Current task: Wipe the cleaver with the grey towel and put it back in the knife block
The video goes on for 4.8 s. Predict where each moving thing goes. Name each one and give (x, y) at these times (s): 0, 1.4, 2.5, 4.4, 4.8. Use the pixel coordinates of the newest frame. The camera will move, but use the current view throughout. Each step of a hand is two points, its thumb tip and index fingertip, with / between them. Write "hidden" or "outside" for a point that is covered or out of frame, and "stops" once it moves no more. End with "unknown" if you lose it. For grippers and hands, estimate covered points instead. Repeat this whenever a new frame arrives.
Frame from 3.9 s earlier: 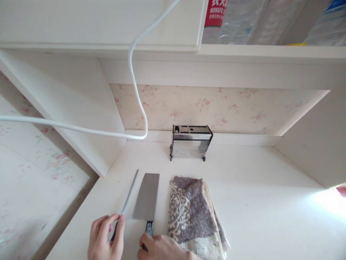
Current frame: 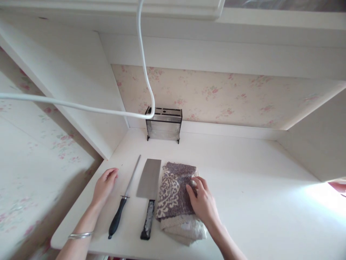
grey patterned towel: (180, 200) (180, 200) (166, 195) (171, 195) (171, 195)
left hand: (118, 170)/(118, 171) (119, 169)/(119, 170) (117, 169)/(118, 169) (116, 180)/(115, 178) (115, 178)/(115, 174)
right hand: (190, 185)/(190, 178) (182, 212)/(183, 193) (156, 204)/(156, 187) unknown

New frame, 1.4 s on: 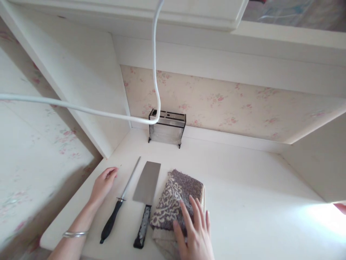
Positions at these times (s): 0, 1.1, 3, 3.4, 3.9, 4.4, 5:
grey patterned towel: (177, 209) (164, 202) (168, 203) stops
black and steel knife block: (167, 129) (167, 129) (167, 129) (167, 129) (167, 129) (166, 127) (199, 126)
left hand: (118, 170)/(118, 170) (116, 169)/(117, 170) (114, 181)/(112, 179) (113, 179)/(113, 175) (143, 123)/(145, 122) (148, 117)/(151, 116) (182, 125)/(181, 116)
right hand: (179, 223)/(182, 202) (153, 211)/(153, 192) unknown

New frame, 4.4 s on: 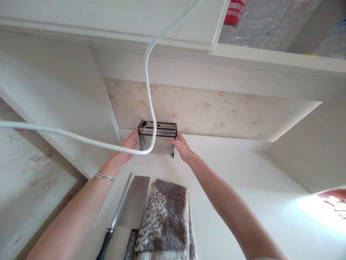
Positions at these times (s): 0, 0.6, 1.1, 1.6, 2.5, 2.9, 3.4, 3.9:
steel cleaver with dark handle: (135, 212) (135, 212) (135, 212) (135, 212) (135, 212) (134, 215) (144, 214) hidden
grey patterned towel: (167, 220) (167, 220) (167, 220) (167, 220) (164, 231) (181, 228) (232, 209) (175, 206)
black and steel knife block: (157, 138) (190, 135) (202, 142) stops
left hand: (136, 131)/(141, 128) (172, 137)/(171, 127) (188, 140)/(186, 133) (187, 138)/(186, 133) (128, 253)/(127, 245) (135, 244)/(131, 240) (147, 237)/(144, 240) unknown
right hand: (169, 141)/(169, 132) (207, 139)/(209, 127) unknown

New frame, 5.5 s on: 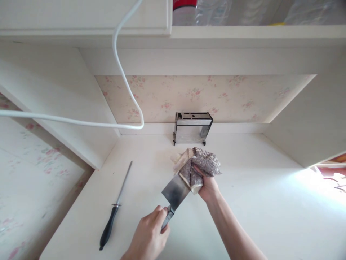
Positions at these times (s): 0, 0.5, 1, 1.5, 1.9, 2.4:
steel cleaver with dark handle: (176, 192) (152, 181) (174, 170) (177, 174) (177, 196) (184, 189)
grey patterned towel: (197, 168) (224, 177) (175, 196) (187, 187) (194, 166) (238, 163)
left hand: (165, 222)/(172, 215) (140, 212)/(144, 217) (170, 212)/(169, 221) (162, 204)/(167, 219) (158, 207)/(165, 215) (179, 215)/(180, 204)
right hand: (192, 167)/(193, 161) (229, 178)/(224, 179) (172, 197)/(175, 184) (184, 187)/(185, 174) (192, 165)/(193, 159) (253, 163)/(241, 154)

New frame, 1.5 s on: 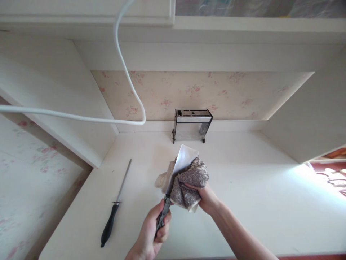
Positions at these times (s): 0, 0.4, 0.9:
steel cleaver with dark handle: (177, 171) (178, 193) (184, 186)
grey patterned towel: (188, 183) (195, 163) (238, 160)
left hand: (163, 201)/(168, 215) (159, 204)/(166, 211) (180, 211)/(180, 201)
right hand: (185, 184)/(186, 171) (192, 162)/(194, 156) (253, 159)/(241, 151)

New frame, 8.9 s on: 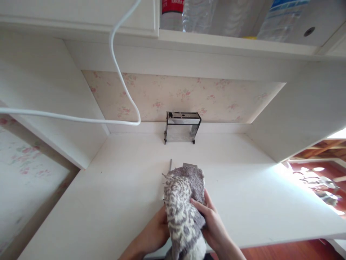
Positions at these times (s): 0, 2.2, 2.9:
steel cleaver with dark handle: (190, 166) (190, 166) (192, 189)
honing steel with black handle: (170, 166) (170, 166) (168, 197)
grey patterned towel: (184, 209) (232, 191) (232, 191)
right hand: (192, 199)/(196, 183) (217, 200)/(211, 203) (200, 202)/(197, 208)

